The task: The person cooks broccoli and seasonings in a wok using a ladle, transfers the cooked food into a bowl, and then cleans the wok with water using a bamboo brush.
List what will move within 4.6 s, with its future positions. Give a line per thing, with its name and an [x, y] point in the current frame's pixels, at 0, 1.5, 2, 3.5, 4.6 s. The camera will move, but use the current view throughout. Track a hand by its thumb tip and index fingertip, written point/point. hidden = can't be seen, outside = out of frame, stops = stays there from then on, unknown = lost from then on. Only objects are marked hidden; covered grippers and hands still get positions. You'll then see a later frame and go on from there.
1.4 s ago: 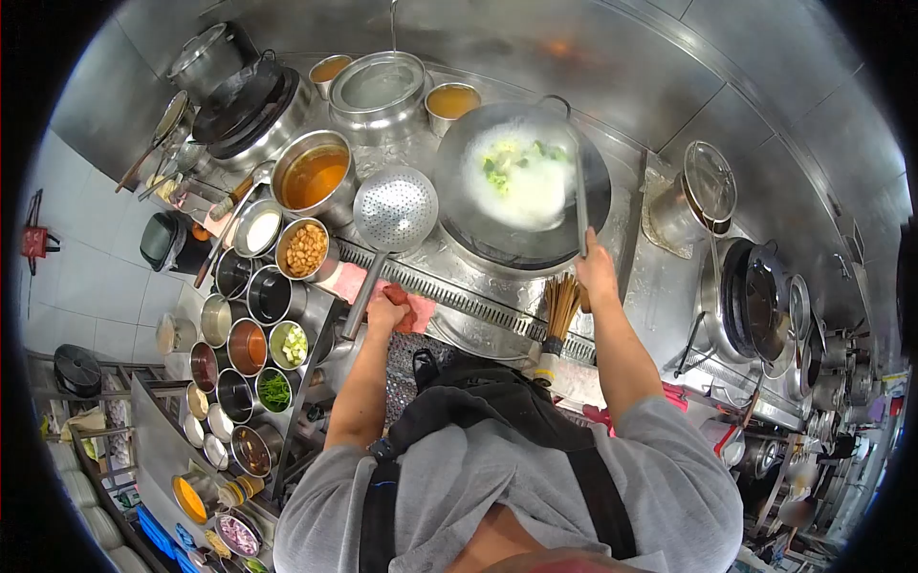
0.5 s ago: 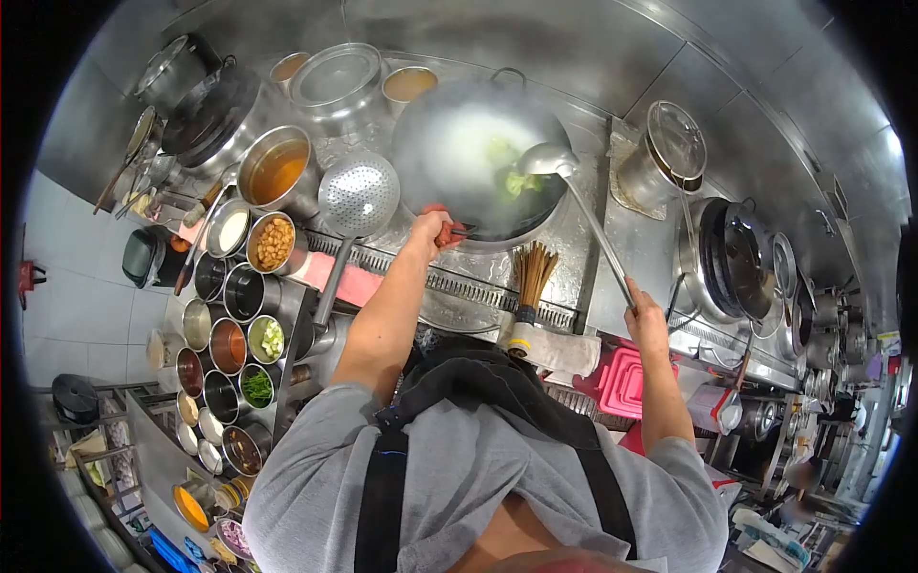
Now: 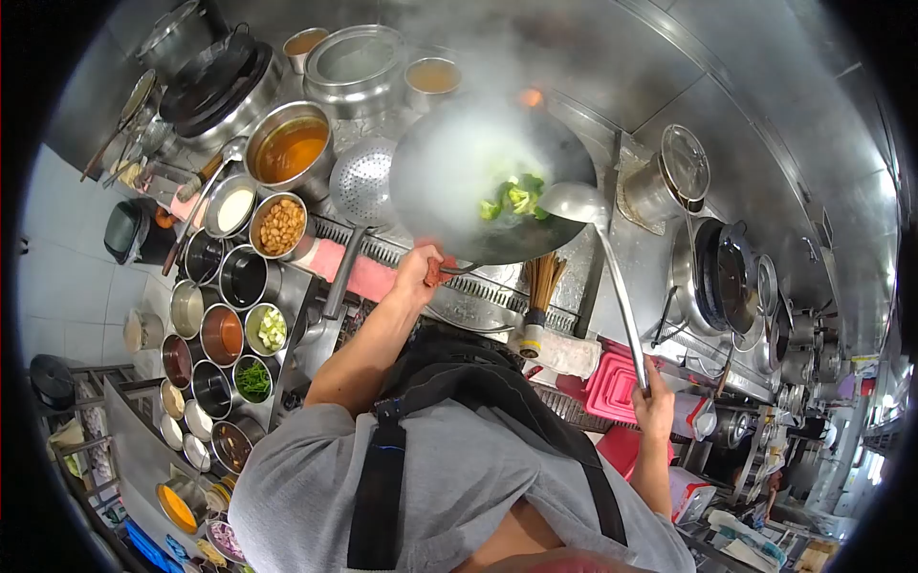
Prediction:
long steel ladle with wooden grip: [612, 265] [524, 135] [602, 233] [440, 135] [205, 288]
black wok: [492, 179] [432, 117] [493, 166] [494, 151] [494, 151]
small red cloth: [435, 265] [427, 255] [459, 235] [377, 285] [377, 285]
broccoli florets: [515, 198] [372, 193] stops
left hand: [439, 255]/[439, 248] [419, 253]/[427, 242] [471, 237]/[470, 226] [447, 357]/[446, 344] [344, 394]/[342, 390]
right hand: [639, 391]/[649, 359] [653, 326]/[645, 270] [597, 354]/[611, 328] [492, 205]/[489, 180] [274, 312]/[256, 285]

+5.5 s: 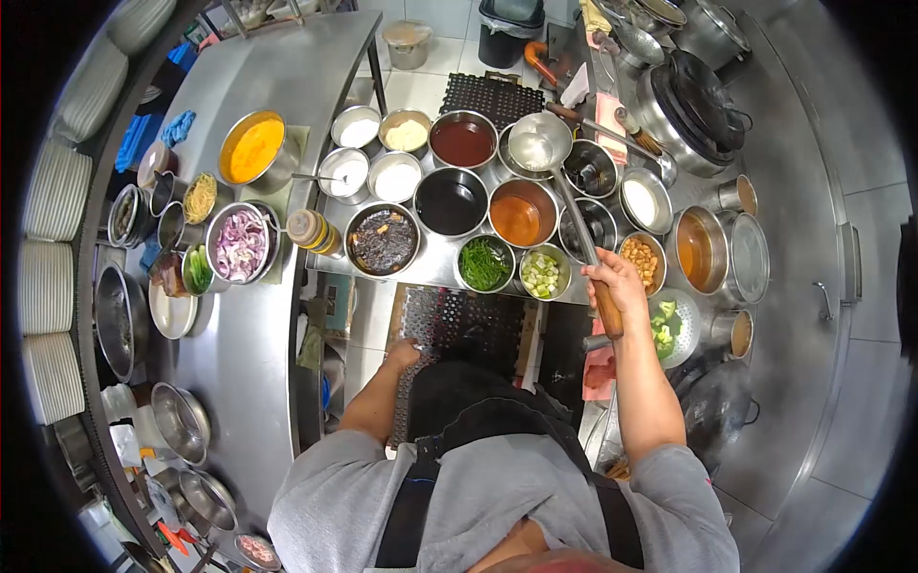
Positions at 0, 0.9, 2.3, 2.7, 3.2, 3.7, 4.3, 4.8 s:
long steel ladle with wooden grip: [571, 208] [708, 450] [552, 287] [601, 310] [710, 470] [718, 327] [683, 258] [675, 255]
left hand: [418, 352]/[416, 342] [432, 352]/[432, 337] [364, 343]/[362, 337] [402, 325]/[399, 315] [469, 362]/[463, 361] [625, 217]/[621, 220] [627, 197]/[623, 192] [626, 198]/[624, 195]
right hand: [589, 270]/[589, 249] [672, 515]/[678, 490] [556, 372]/[572, 339] [606, 418]/[609, 383] [648, 516]/[667, 506] [663, 421]/[688, 404] [673, 345]/[691, 313] [651, 334]/[674, 308]

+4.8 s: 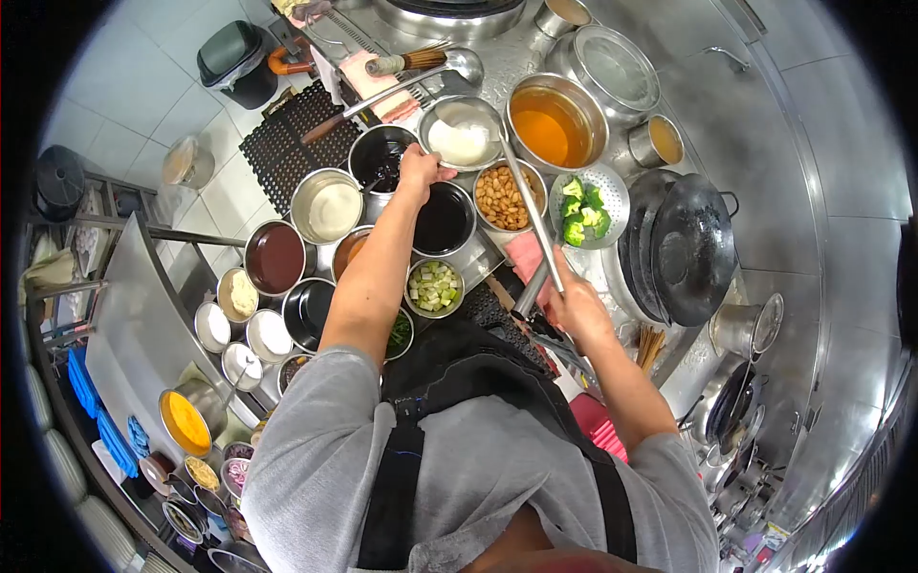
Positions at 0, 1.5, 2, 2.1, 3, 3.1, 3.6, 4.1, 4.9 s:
long steel ladle with wooden grip: [525, 191] [532, 204] [522, 205] [526, 206] [536, 197] [535, 195] [524, 205] [530, 209] [657, 276]
left hand: [439, 157]/[436, 154] [437, 158]/[434, 154] [441, 155]/[436, 154] [440, 155]/[435, 154] [440, 156]/[434, 155] [440, 156]/[434, 155] [439, 156]/[433, 155] [435, 173]/[432, 168] [510, 243]/[507, 231]
right hand: [559, 293]/[565, 247] [555, 291]/[556, 248] [547, 298]/[550, 250] [547, 302]/[550, 253] [559, 304]/[563, 257] [560, 307]/[563, 263] [543, 295]/[547, 250] [550, 300]/[548, 260] [669, 373]/[655, 339]

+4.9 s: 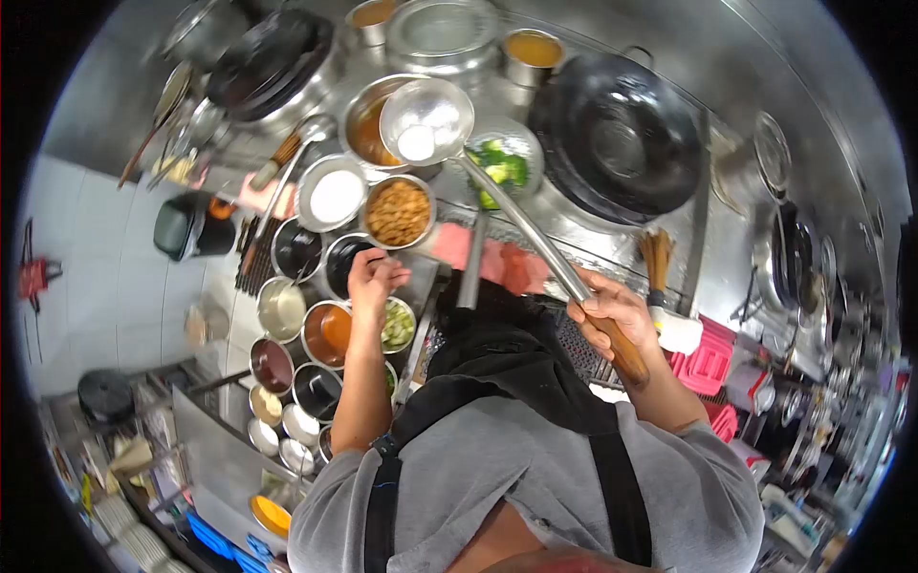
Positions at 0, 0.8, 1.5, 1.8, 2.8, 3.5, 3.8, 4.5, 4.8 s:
long steel ladle with wooden grip: [508, 205] [688, 173] [383, 207] [383, 210] [660, 177] [672, 186] [668, 178] [688, 191] [688, 209]
perforated steel strainer: [501, 163] [501, 163] [501, 163] [501, 163] [501, 163] [501, 163] [492, 163] [522, 156] [565, 91]
broccoli florets: [498, 169] [498, 169] [498, 169] [498, 169] [498, 169] [498, 169] [492, 173] [512, 169] [554, 99]
left hand: [388, 261]/[384, 253] [497, 265]/[491, 258] [454, 286]/[451, 282] [434, 298]/[431, 293] [632, 228]/[632, 217] [586, 218]/[584, 198] [493, 274]/[490, 273] [518, 323]/[508, 300] [564, 222]/[556, 208]
right hand: [591, 302]/[565, 268] [694, 262]/[704, 233] [461, 267]/[450, 229] [449, 259]/[437, 225] [677, 260]/[674, 232] [683, 259]/[688, 231] [678, 257]/[681, 227] [687, 267]/[691, 238] [691, 280]/[695, 250]

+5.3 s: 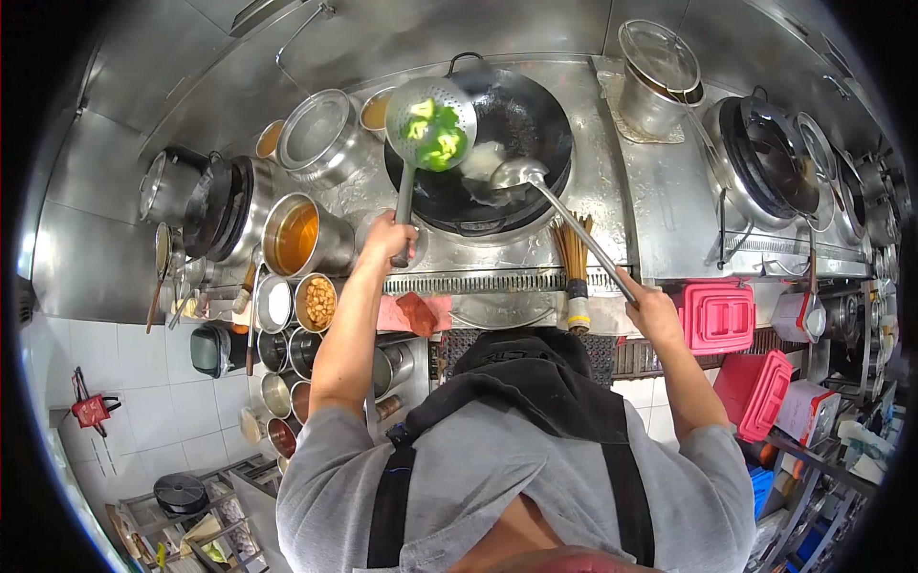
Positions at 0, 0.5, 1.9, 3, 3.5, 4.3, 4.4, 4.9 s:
long steel ladle with wooden grip: [567, 215] [546, 187] [337, 316] [344, 307] [342, 312] [450, 175] [474, 169] [498, 165]
small red cloth: [417, 312] [417, 312] [417, 312] [417, 312] [417, 312] [413, 306] [417, 304] [452, 242]
perforated steel strainer: [430, 125] [342, 150] [375, 234] stops
broccoli florets: [433, 133] [478, 146] [478, 146] [478, 146] [478, 146] [478, 146] [478, 146] [472, 154]
left hand: [414, 234]/[410, 225] [362, 289]/[349, 274] [327, 325]/[333, 328] [324, 335]/[320, 329] [332, 334]/[322, 324] [425, 312]/[404, 304] [428, 312]/[404, 301] [450, 222]/[457, 232]
right hand: [634, 305]/[622, 270] [604, 273]/[596, 237] [398, 335]/[385, 309] [406, 328]/[392, 308] [405, 335]/[391, 316] [534, 273]/[520, 231] [554, 254]/[537, 214] [554, 218]/[539, 188]

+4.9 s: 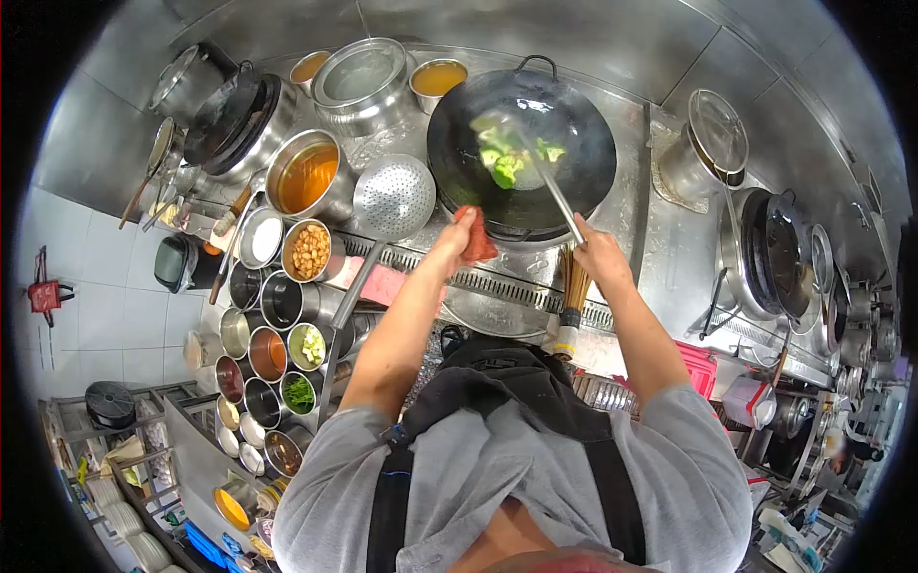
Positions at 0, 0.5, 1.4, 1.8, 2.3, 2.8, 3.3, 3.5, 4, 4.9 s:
long steel ladle with wooden grip: [548, 179] [617, 260] [606, 233] [611, 247] [645, 249] [566, 254] [551, 313] [561, 372] [527, 528] outside
black wok: [522, 149] [504, 200] [518, 169] [526, 163] [515, 171] [520, 177] [509, 206] [547, 234] [634, 336] [616, 533]
small red cloth: [475, 236] [471, 291] [481, 267] [487, 242] [484, 251] [485, 265] [424, 308] [433, 317] [520, 332] [628, 486]
broccoli florets: [514, 155] [520, 185] [518, 160] [513, 180] [517, 169] [529, 182] [525, 212] [578, 260] [614, 515] outside
left hand: [480, 217]/[482, 228] [482, 282]/[481, 268] [482, 260]/[483, 254] [491, 239]/[492, 229] [493, 246]/[491, 231] [493, 259]/[488, 244] [431, 311]/[434, 287] [436, 322]/[445, 297] [517, 324]/[534, 320] [618, 486]/[632, 493]
right hand: [583, 249]/[578, 216] [680, 376]/[678, 335] [614, 371]/[626, 337] [607, 364]/[621, 339] [634, 383]/[653, 351] [589, 324]/[579, 307] [569, 417]/[563, 376] [537, 474]/[550, 433] [450, 540]/[493, 517] outside

